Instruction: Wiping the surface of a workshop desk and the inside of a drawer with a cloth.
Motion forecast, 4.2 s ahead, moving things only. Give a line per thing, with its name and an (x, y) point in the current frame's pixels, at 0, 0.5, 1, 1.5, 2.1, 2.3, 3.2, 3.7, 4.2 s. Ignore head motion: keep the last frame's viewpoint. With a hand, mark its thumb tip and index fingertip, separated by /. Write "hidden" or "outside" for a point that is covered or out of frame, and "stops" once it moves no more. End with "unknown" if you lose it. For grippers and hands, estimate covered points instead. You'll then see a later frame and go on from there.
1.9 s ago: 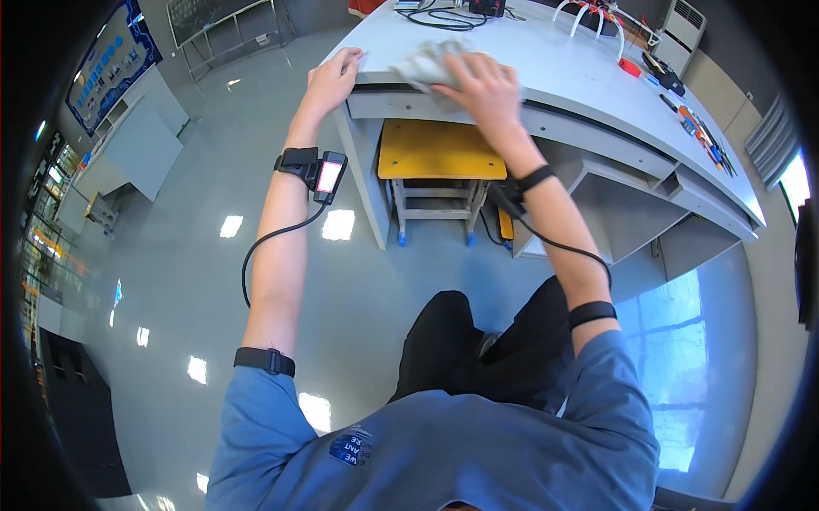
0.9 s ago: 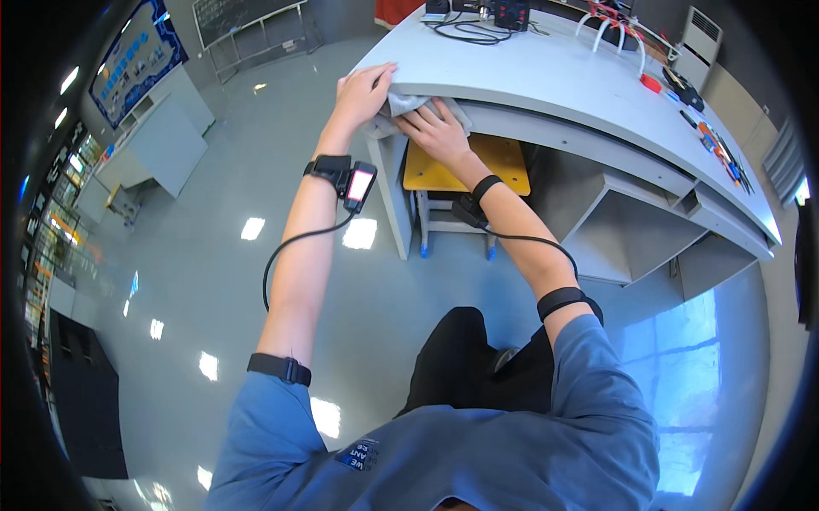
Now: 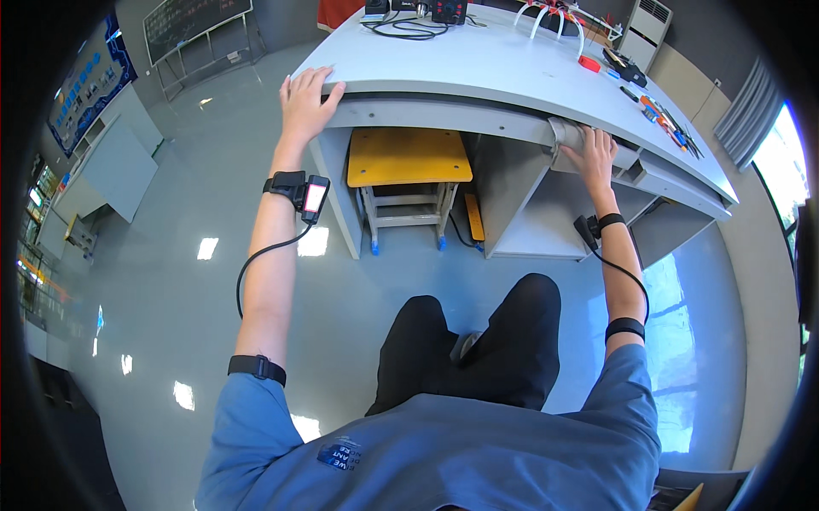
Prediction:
light grey cloth: (571, 139) (595, 179) (502, 161) (641, 198) (601, 198) (521, 180) (641, 216) (468, 174) (638, 217)
wide white sliding desk drawer: (493, 121) (475, 146) (485, 160) (502, 158) (496, 160) (497, 159) (497, 162) (498, 158) (492, 161)
left hand: (338, 86)/(329, 69) (359, 155)/(358, 136) (339, 178)/(343, 157) (341, 179)/(345, 156) (350, 177)/(351, 162) (345, 174)/(348, 160) (339, 190)/(345, 173) stops
right hand: (564, 147)/(584, 127) (587, 186)/(607, 170) (484, 188)/(508, 164) (643, 192)/(651, 191) (600, 184)/(613, 185) (514, 166)/(536, 169) (647, 201)/(652, 206) (442, 174)/(460, 175) (643, 200)/(643, 223)

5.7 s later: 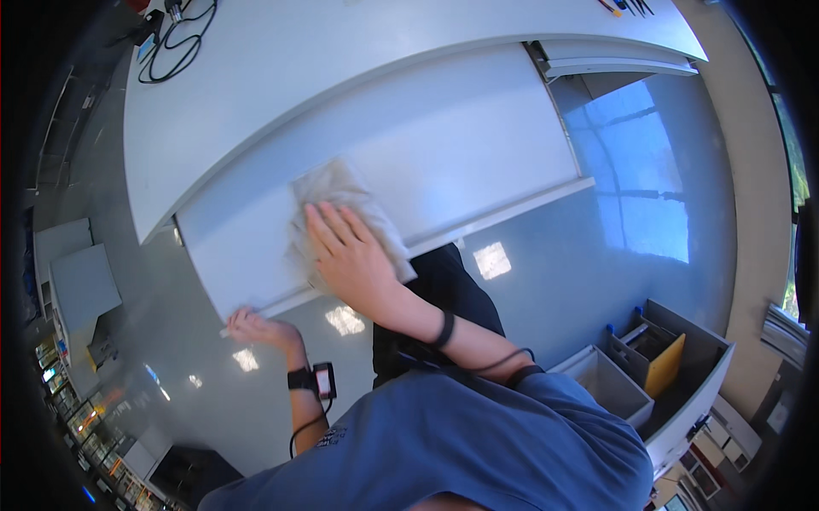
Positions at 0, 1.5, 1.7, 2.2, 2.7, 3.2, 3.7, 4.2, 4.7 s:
light grey cloth: (346, 217) (337, 216) (453, 143) (293, 267) (365, 251) (310, 280) (340, 279) (294, 295) (371, 262)
wide white sliding desk drawer: (390, 172) (272, 232) (264, 223) (267, 238) (258, 237) stops
left hand: (249, 315)/(248, 310) (294, 314)/(286, 314) (301, 306)/(297, 301) (302, 309)/(301, 300) (284, 319)/(306, 302) (280, 328)/(309, 297) (290, 325)/(298, 310) (290, 332)/(300, 307) (314, 334)/(331, 314)
right hand: (328, 259)/(325, 220) (328, 226)/(322, 192) (432, 142)/(445, 110) (295, 293)/(275, 270) (370, 289)/(355, 276) (321, 312)/(306, 300) (336, 309)/(331, 295) (305, 330)/(287, 309) (387, 291)/(374, 275)

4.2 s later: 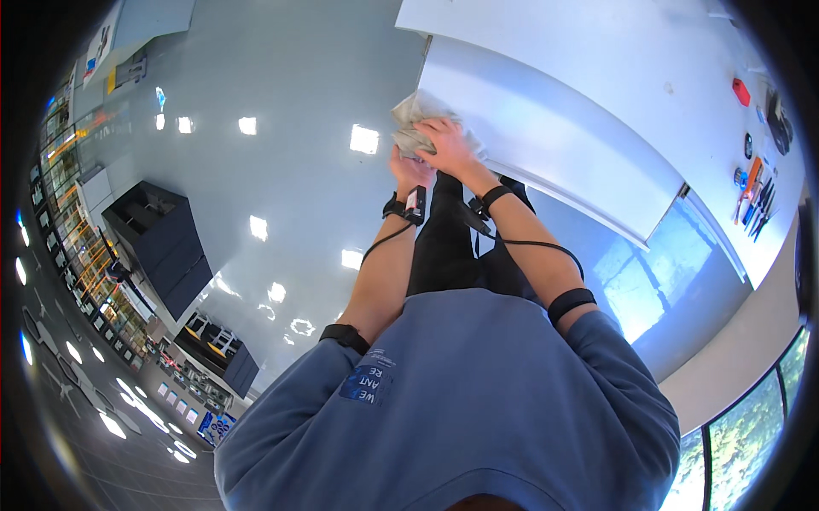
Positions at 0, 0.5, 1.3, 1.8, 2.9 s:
light grey cloth: (430, 125) (503, 153) (470, 144) (602, 210) (472, 106)
wide white sliding desk drawer: (553, 138) (553, 138) (573, 159) stops
left hand: (394, 143)/(412, 131) (412, 158)/(427, 152) (439, 150)/(452, 148) (425, 139)/(437, 141) (459, 152)/(451, 152)
right hand: (417, 154)/(414, 129) (496, 178)/(497, 161) (453, 164)/(452, 153) (590, 228)/(594, 215) (454, 120)/(449, 94)

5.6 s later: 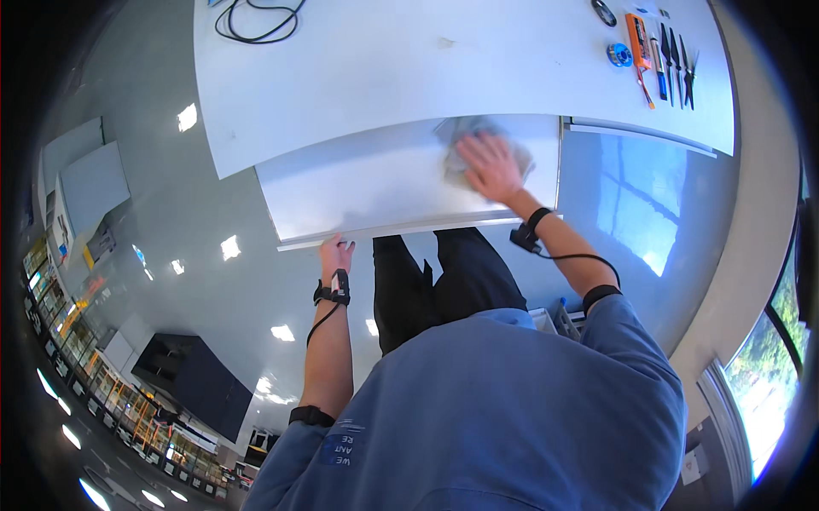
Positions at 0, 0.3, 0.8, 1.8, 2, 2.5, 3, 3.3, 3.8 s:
light grey cloth: (480, 151) (365, 178) (495, 143) (372, 190) (442, 156) (331, 180) (500, 153) (499, 134) (422, 185)
wide white sliding desk drawer: (416, 176) (416, 176) (408, 175) (373, 187) (373, 183) (374, 186) (385, 178) (395, 177) (411, 183)
left hand: (339, 233)/(339, 229) (341, 232)/(340, 228) (346, 228)/(345, 226) (358, 231)/(352, 224) (362, 234)/(357, 226) (353, 234)/(356, 221) (353, 234)/(357, 218) (353, 231)/(355, 213) (381, 235)/(386, 214)
right hand: (468, 171)/(461, 144) (365, 203)/(344, 196) (479, 141)/(478, 115) (379, 215)/(356, 204) (432, 174)/(420, 150) (330, 200)/(310, 186) (489, 167)/(481, 141) (477, 126)/(492, 103) (423, 210)/(396, 202)

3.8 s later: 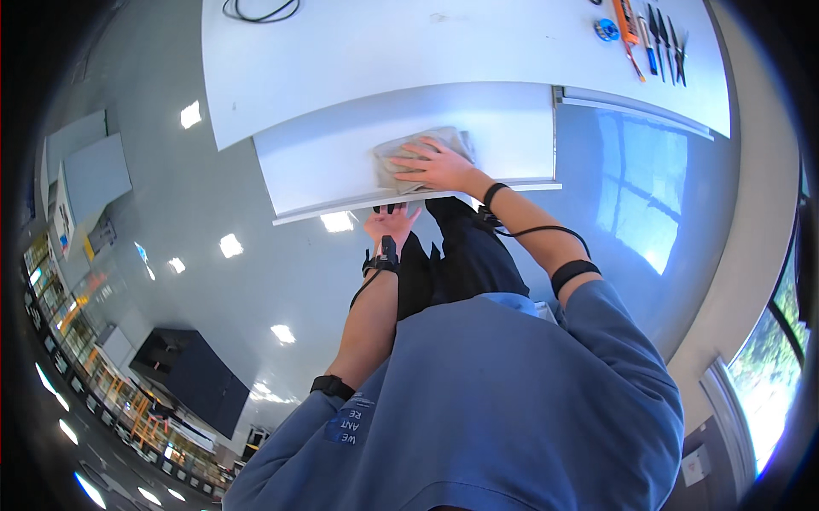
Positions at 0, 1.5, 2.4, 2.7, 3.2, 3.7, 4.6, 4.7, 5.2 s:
light grey cloth: (422, 158) (443, 71) (300, 86) (391, 58) (269, 89) (452, 47) (335, 90) (376, 83) (456, 144)
wide white sliding desk drawer: (412, 147) (358, 106) stops
left hand: (381, 210)/(387, 191) (333, 219)/(341, 225) (285, 265)/(294, 259) (294, 252)/(303, 249) (304, 243)/(312, 237) (298, 195)/(308, 193) (280, 176)/(284, 176) (273, 172)/(273, 173) (333, 69)/(334, 55)
right hand: (423, 184)/(397, 174) (450, 65)/(456, 48) (290, 101)/(280, 80) (376, 65)/(376, 38) (258, 99)/(246, 79) (431, 47)/(444, 22) (346, 106)/(315, 86) (382, 100)/(355, 75) (473, 135)/(476, 127)

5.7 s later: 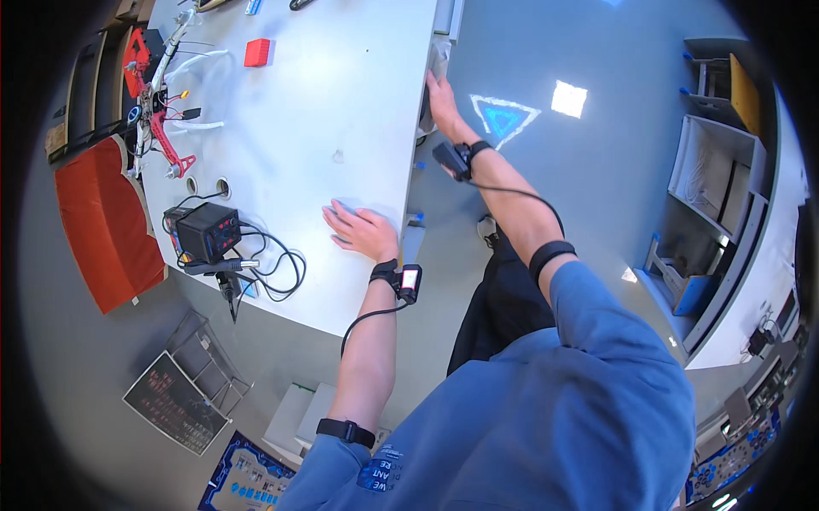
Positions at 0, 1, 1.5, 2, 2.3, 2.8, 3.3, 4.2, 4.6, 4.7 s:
light grey cloth: (436, 74) hidden hidden (429, 275) (502, 127) (448, 43) outside (468, 63) (668, 104) (695, 119)
right hand: (426, 75)/(427, 69) (390, 252)/(392, 226) (389, 266)/(390, 240) (418, 266)/(413, 252) (499, 121)/(497, 116) (446, 30)/(443, 34) outside (476, 51)/(463, 61) (685, 110)/(670, 96) (707, 130)/(702, 118)

